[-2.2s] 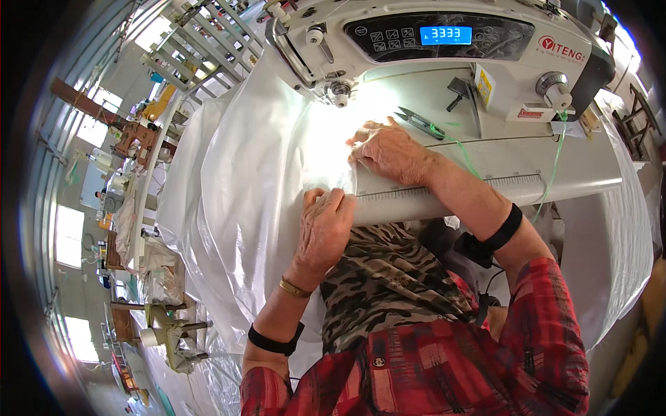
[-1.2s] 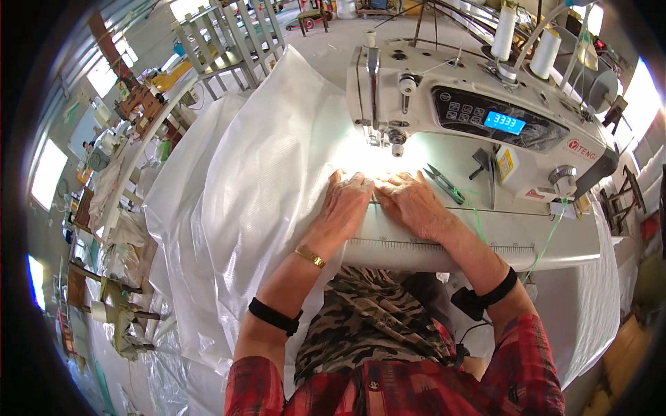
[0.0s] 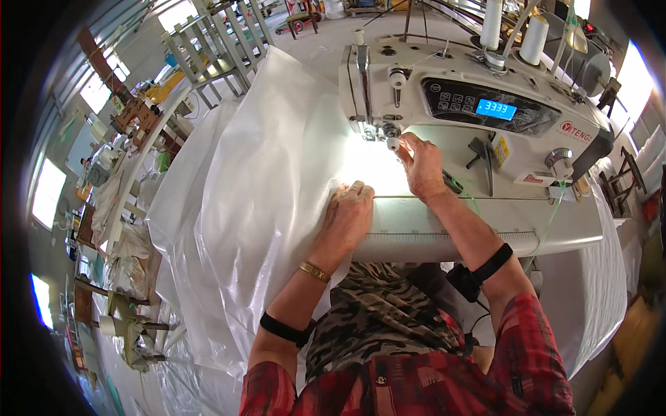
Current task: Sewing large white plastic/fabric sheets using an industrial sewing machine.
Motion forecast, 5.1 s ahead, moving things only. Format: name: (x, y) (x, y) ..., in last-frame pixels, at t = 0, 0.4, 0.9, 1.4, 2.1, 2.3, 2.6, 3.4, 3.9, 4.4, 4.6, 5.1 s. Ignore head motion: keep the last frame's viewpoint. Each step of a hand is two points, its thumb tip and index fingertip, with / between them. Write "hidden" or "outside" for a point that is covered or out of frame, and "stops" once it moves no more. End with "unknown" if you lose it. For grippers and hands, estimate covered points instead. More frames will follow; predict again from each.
white woven sack with liner: (265, 192) (264, 194) (260, 195) (245, 203) (250, 220) (252, 243) (257, 264) (264, 288) (247, 330) outside outside hidden
green and black thread snips: (452, 182) (441, 184) (430, 186) (370, 182) (439, 167) stops
left hand: (369, 198)/(367, 198) (363, 178)/(361, 177) (338, 159)/(339, 153) (327, 174)/(324, 169) (333, 178)/(335, 176) (352, 191)/(349, 181) (284, 334)/(259, 317) (249, 326)/(258, 324) (265, 335)/(268, 326) outside unknown
right hand: (394, 147)/(400, 143) (414, 162)/(423, 151) (441, 193)/(441, 182) (371, 186)/(380, 176) (440, 176)/(446, 154) (344, 204)/(333, 172) (262, 170)/(264, 126) (310, 197)/(306, 175) (313, 346)/(300, 334) (246, 221)/(246, 211) (271, 212)/(269, 204) (274, 220)/(269, 212)

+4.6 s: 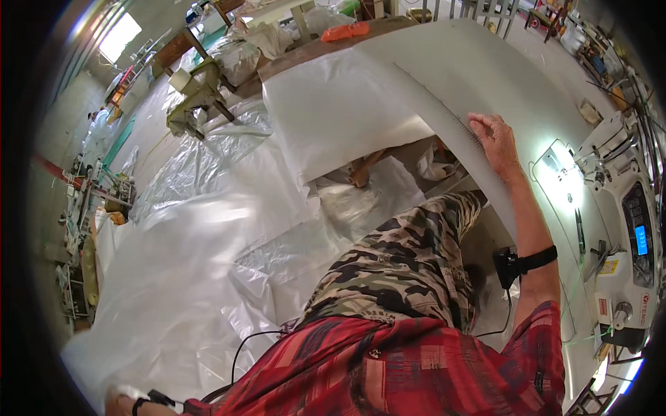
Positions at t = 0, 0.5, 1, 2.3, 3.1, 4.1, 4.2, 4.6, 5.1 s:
white woven sack: (338, 114) (338, 114) (332, 96) (337, 103) (337, 124) (455, 218) (468, 225) (480, 235) (479, 240)
left hand: (123, 286)/(123, 286) (228, 201)/(227, 200) (318, 172)/(317, 166) (300, 163)/(298, 167) (309, 230)/(303, 230) (445, 290)/(442, 272) (442, 283)/(440, 269) (441, 270)/(435, 269) (442, 275)/(441, 265)
right hand: (473, 124)/(473, 118) (473, 131)/(472, 123) (479, 133)/(478, 124) (481, 131)/(480, 125) (464, 181)/(431, 167) (452, 269)/(455, 262) (452, 269)/(455, 265) (449, 269)/(456, 260) (450, 275)/(454, 262)

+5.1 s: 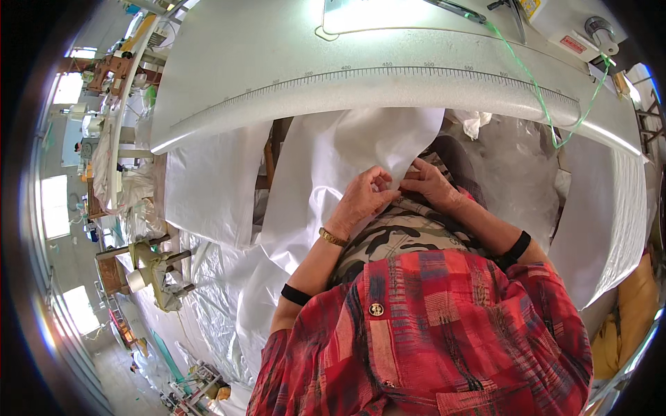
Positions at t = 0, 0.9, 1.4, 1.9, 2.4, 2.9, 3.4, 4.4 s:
white woven sack: (338, 172) (341, 164) (339, 162) (348, 160) (243, 181) (225, 171) (268, 263) (336, 172)
left hand: (396, 192)/(388, 185) (391, 188)/(389, 192) (390, 183)/(387, 190) (372, 196)/(365, 188) (47, 245)/(41, 233) (81, 237)/(81, 228) (102, 190)/(104, 183) (212, 27)/(211, 23)
right hand: (402, 184)/(395, 168) (400, 180)/(397, 175) (399, 180)/(397, 177) (411, 154)/(407, 144) (472, 147)/(478, 154) (473, 174)/(491, 143) (532, 305)/(519, 287) (500, 207)/(506, 204)

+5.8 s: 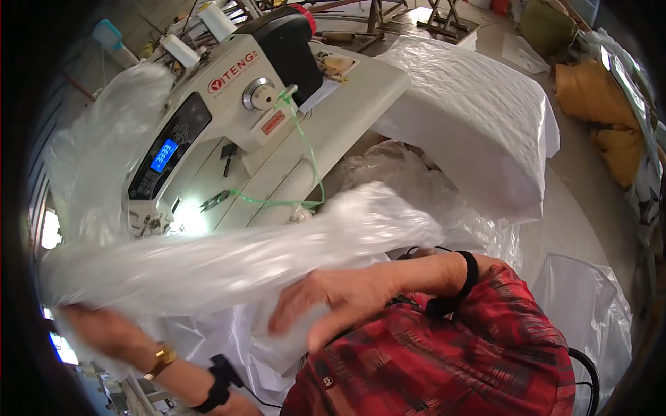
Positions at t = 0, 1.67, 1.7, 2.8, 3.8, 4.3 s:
clear plastic liner bag: (208, 265) (212, 278) (207, 288) (198, 296) (181, 318) (186, 312)
left hand: (143, 312)/(137, 301) (127, 375)/(109, 357) (140, 362)/(119, 339) (191, 318)/(161, 294) (124, 340)/(128, 330) (123, 325)/(127, 317)
right hand: (313, 339)/(288, 328) (179, 230)/(163, 199) (163, 274)/(142, 239) (221, 265)/(209, 261) (259, 247)/(256, 254) (253, 254)/(253, 267)

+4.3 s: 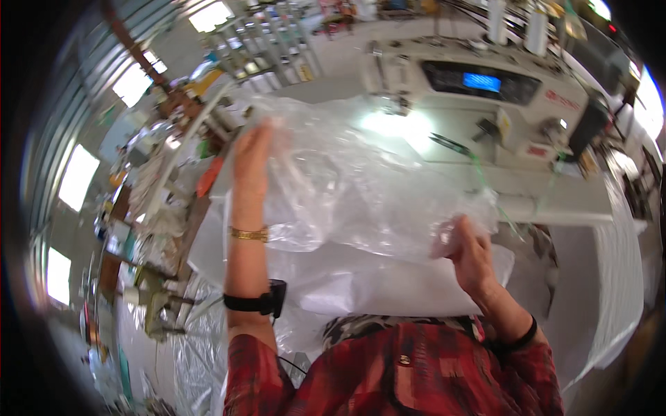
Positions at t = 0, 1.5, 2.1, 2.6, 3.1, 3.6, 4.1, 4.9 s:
clear plastic liner bag: (354, 187) (402, 197) (402, 176) (398, 187) (397, 174) (382, 167) (391, 177) (380, 180)
left hand: (262, 125)/(271, 124) (401, 165)/(400, 172) (383, 135)/(381, 146) (379, 123)/(376, 117) (425, 222)/(415, 212) (404, 192)/(396, 201) (401, 191)/(391, 194) (410, 228)/(400, 225)
right hand: (464, 217)/(444, 223) (462, 182)/(440, 167) (454, 175)/(433, 150) (438, 231)/(428, 241) (444, 218)/(435, 230) (445, 218)/(438, 236) (449, 220)/(438, 230) (480, 193)/(471, 196)

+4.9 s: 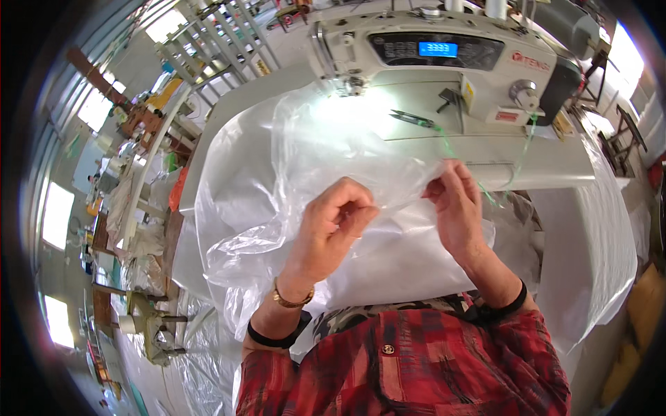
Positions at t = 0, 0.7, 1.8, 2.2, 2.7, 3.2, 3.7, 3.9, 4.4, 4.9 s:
clear plastic liner bag: (338, 166) (324, 193) (330, 195) (326, 195) (315, 199) (312, 193) (282, 170) (264, 179) (269, 174) (294, 173)
left hand: (376, 213)/(365, 211) (288, 144)/(278, 152) (329, 153)/(315, 156) (330, 150)/(312, 156) (301, 135)/(301, 132) (291, 115)/(297, 126) (193, 85)/(198, 92) (169, 66)/(173, 72) (194, 50)/(188, 62) (259, 66)/(255, 69)
right hand: (449, 166)/(440, 170) (442, 184)/(433, 180) (335, 147)/(353, 146) (336, 122)/(339, 136) (328, 136)/(331, 149) (338, 148)/(338, 163) (392, 208)/(390, 198) (413, 260)/(407, 251) (344, 257)/(340, 236) (346, 169)/(334, 155)

